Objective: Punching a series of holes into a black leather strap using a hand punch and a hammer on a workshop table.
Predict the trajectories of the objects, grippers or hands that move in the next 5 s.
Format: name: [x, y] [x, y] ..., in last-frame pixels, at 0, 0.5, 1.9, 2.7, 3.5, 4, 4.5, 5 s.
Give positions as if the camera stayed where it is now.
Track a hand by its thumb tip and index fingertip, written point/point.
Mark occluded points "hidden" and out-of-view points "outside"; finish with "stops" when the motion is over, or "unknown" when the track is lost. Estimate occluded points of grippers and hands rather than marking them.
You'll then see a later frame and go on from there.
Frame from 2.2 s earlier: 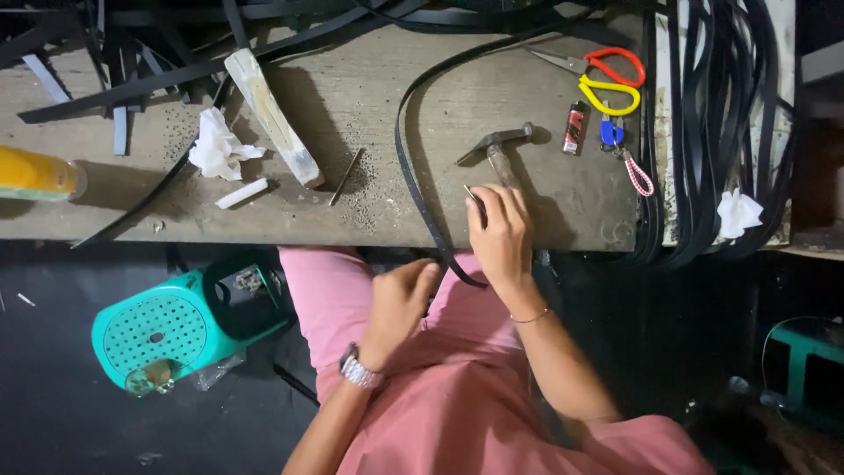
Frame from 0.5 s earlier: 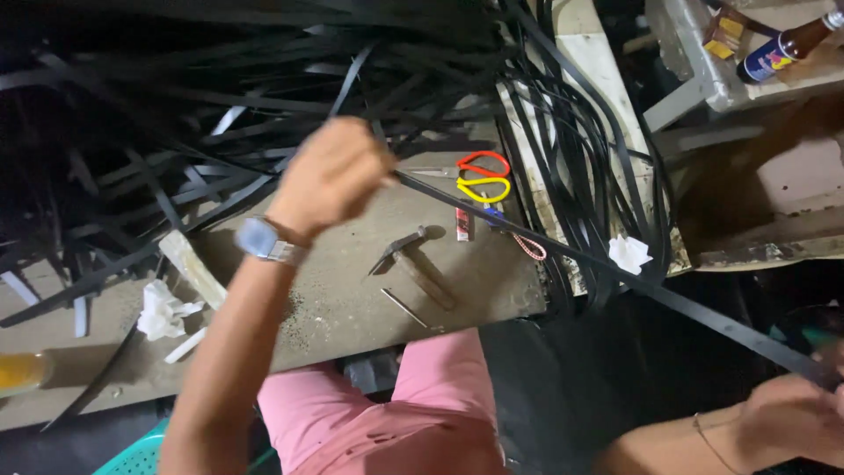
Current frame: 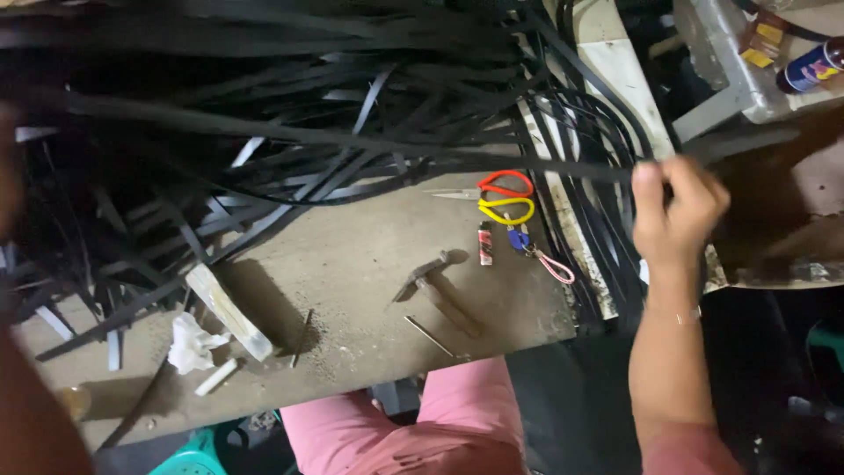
black leather strap: hidden hidden [609, 281] [444, 235] [350, 272] [349, 281] stops
thin metal hand punch: [430, 336] [430, 336] [430, 336] [430, 336] [427, 327] [425, 321] [417, 329] [375, 359]
right hand: [648, 171]/[650, 191] [476, 50]/[485, 18] [613, 344]/[612, 335] [433, 269]/[423, 256] [374, 347]/[360, 326] [424, 333]/[423, 325] [420, 348]/[426, 346] [393, 371]/[392, 368]

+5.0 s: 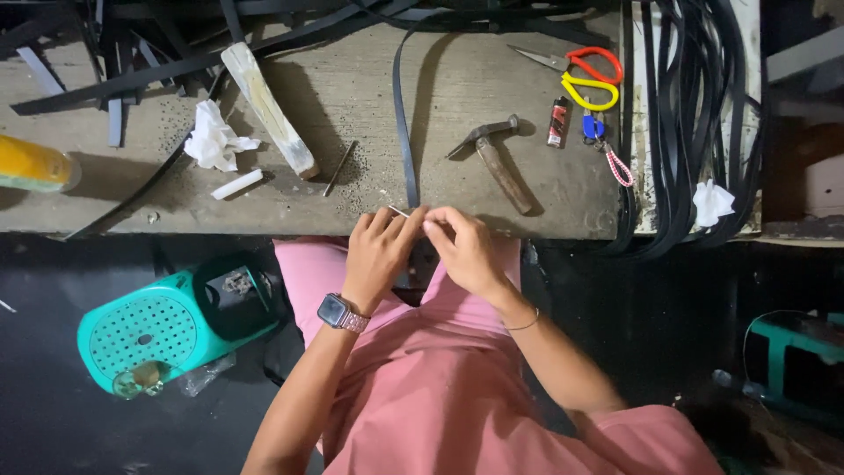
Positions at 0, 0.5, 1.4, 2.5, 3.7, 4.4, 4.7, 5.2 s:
black leather strap: [401, 112] [411, 116] [414, 122] stops
thin metal hand punch: [402, 214] [363, 221] [398, 175] [415, 183] [426, 182] [401, 165] stops
wooden-handled hammer: [497, 162] [497, 162] [497, 162] [493, 154] [511, 149] [507, 158] stops
left hand: [416, 226]/[423, 212] [383, 212]/[399, 203] [414, 166]/[415, 165] [420, 182]/[427, 187] [419, 186]/[431, 190] [411, 159]/[414, 171] stops
right hand: [428, 223]/[427, 220] [407, 222]/[405, 186] [419, 229]/[417, 169] [481, 178]/[503, 143] [510, 170]/[525, 151] [421, 212]/[425, 179] stops

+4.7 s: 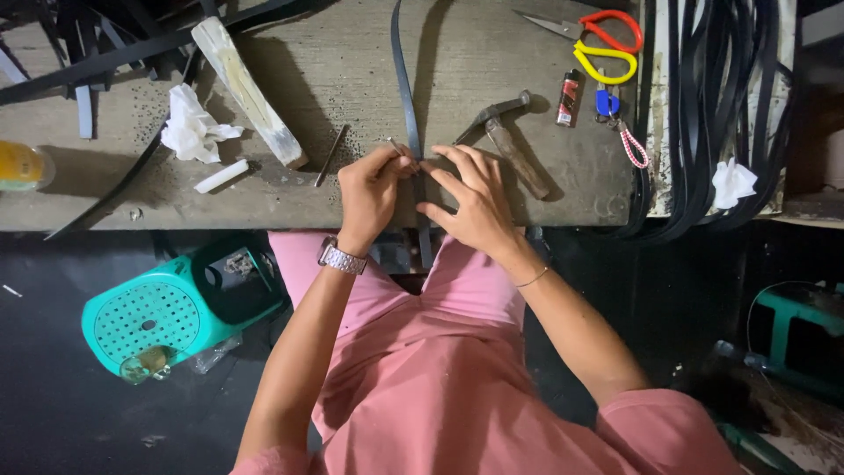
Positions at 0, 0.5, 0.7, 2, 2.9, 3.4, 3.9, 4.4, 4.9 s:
thin metal hand punch: [401, 152] [403, 152] [403, 151] [422, 163] [391, 143] [402, 146] [412, 153] [421, 160] [422, 159]
wooden-handled hammer: [509, 145] [509, 145] [509, 145] [482, 160] [512, 124] [512, 124] [512, 124] [488, 167] [473, 158]
right hand: [418, 204]/[422, 166] [418, 204]/[421, 167] [420, 204]/[421, 166] [487, 187]/[496, 184] [420, 196]/[422, 164] [420, 199]/[421, 163] [462, 159]/[469, 135] [494, 194]/[491, 183] [483, 184]/[491, 180]

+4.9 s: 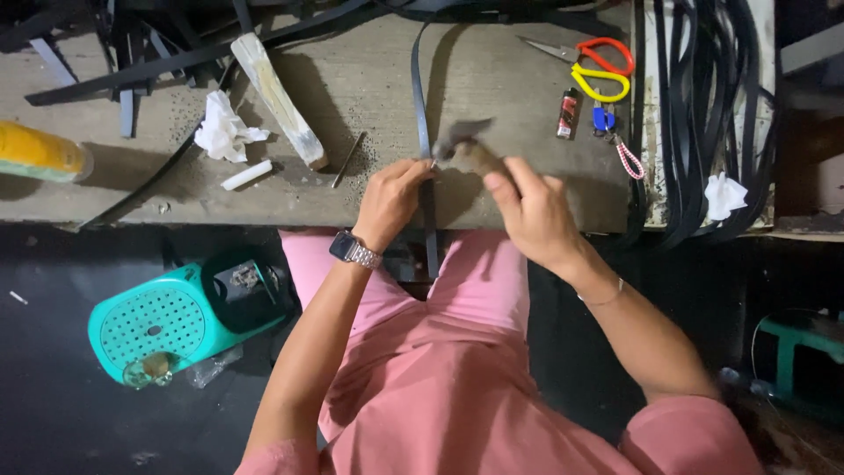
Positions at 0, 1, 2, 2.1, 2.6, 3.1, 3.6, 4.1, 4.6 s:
thin metal hand punch: [433, 165] [407, 149] [422, 156] [426, 158] [430, 161] [431, 163] [425, 156] [409, 146] [414, 150]
wooden-handled hammer: [481, 158] [525, 131] [525, 131] [517, 130] [482, 155] [486, 145] [518, 130] stops
left hand: [418, 171]/[431, 174] [410, 151]/[419, 155] [420, 163]/[424, 165] [423, 165]/[426, 167] [424, 168]/[427, 168] [425, 169]/[428, 171] [421, 160]/[425, 163] stops
right hand: [490, 182]/[497, 180] [429, 200]/[434, 173] [461, 167]/[463, 150] [507, 153]/[532, 122] [485, 184]/[488, 160] [496, 168]/[501, 159] [426, 185]/[432, 156] [427, 198]/[436, 175] [430, 200]/[441, 179]

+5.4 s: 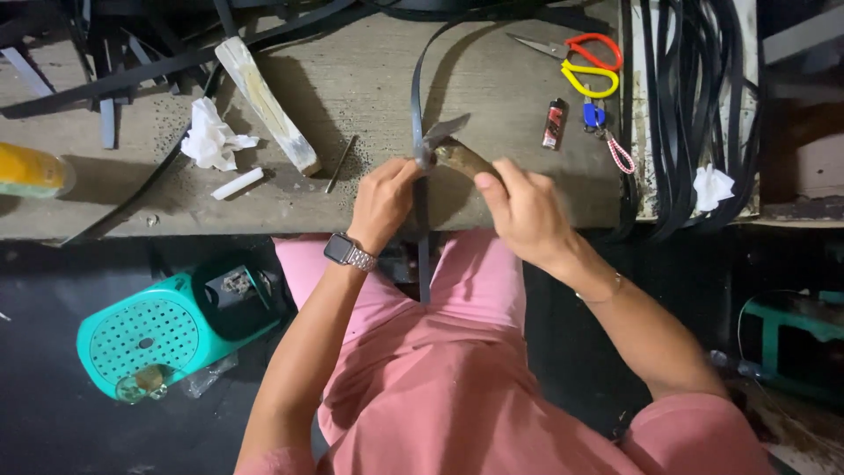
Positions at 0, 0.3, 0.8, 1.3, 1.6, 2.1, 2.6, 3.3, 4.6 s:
thin metal hand punch: [422, 164] [421, 160] [422, 155] [400, 148] [405, 147] [409, 150] [419, 157] [423, 159] [403, 143]
wooden-handled hammer: [462, 157] [464, 158] [498, 116] [508, 122] [508, 122] [508, 122] [501, 117] [468, 157] [506, 125]
left hand: [411, 170]/[421, 172] [415, 170]/[420, 172] [419, 164]/[418, 171] [405, 149]/[411, 157] [408, 152]/[415, 159] [405, 159]/[416, 164] [409, 164]/[420, 168] [409, 167]/[423, 168] [399, 149]/[415, 149]
right hand: [482, 182]/[491, 182] [478, 185]/[488, 188] [465, 153]/[471, 131] [419, 203]/[422, 163] [419, 204]/[421, 163] [418, 203]/[419, 161] [502, 139]/[520, 124] [479, 185]/[487, 181] [419, 197]/[422, 167]

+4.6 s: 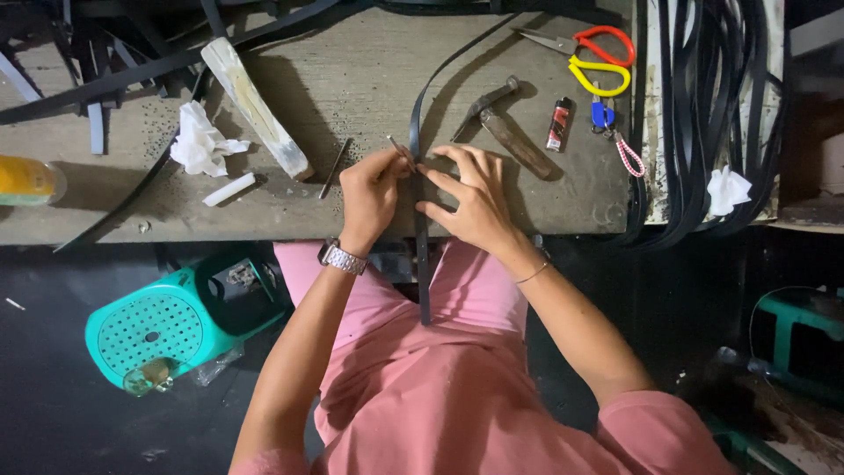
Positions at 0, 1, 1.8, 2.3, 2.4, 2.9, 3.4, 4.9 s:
thin metal hand punch: [400, 149] [401, 146] [409, 156] [418, 159] [413, 161] [415, 158] [397, 149] [419, 155]
wooden-handled hammer: [508, 135] [508, 135] [508, 135] [488, 155] [458, 166] [494, 143] [506, 134] [506, 122]
left hand: [395, 155]/[411, 156] [396, 156]/[408, 147] [402, 166]/[414, 170] [405, 167]/[417, 167] [406, 169]/[416, 171] [408, 166]/[417, 166] [397, 159]/[408, 161] [413, 165]/[419, 160]
right hand: [417, 203]/[420, 172] [421, 205]/[422, 174] [480, 154]/[499, 127] [491, 183]/[493, 183] [465, 192]/[483, 183] [497, 169]/[508, 150] [410, 193]/[419, 155] [505, 138]/[520, 132]

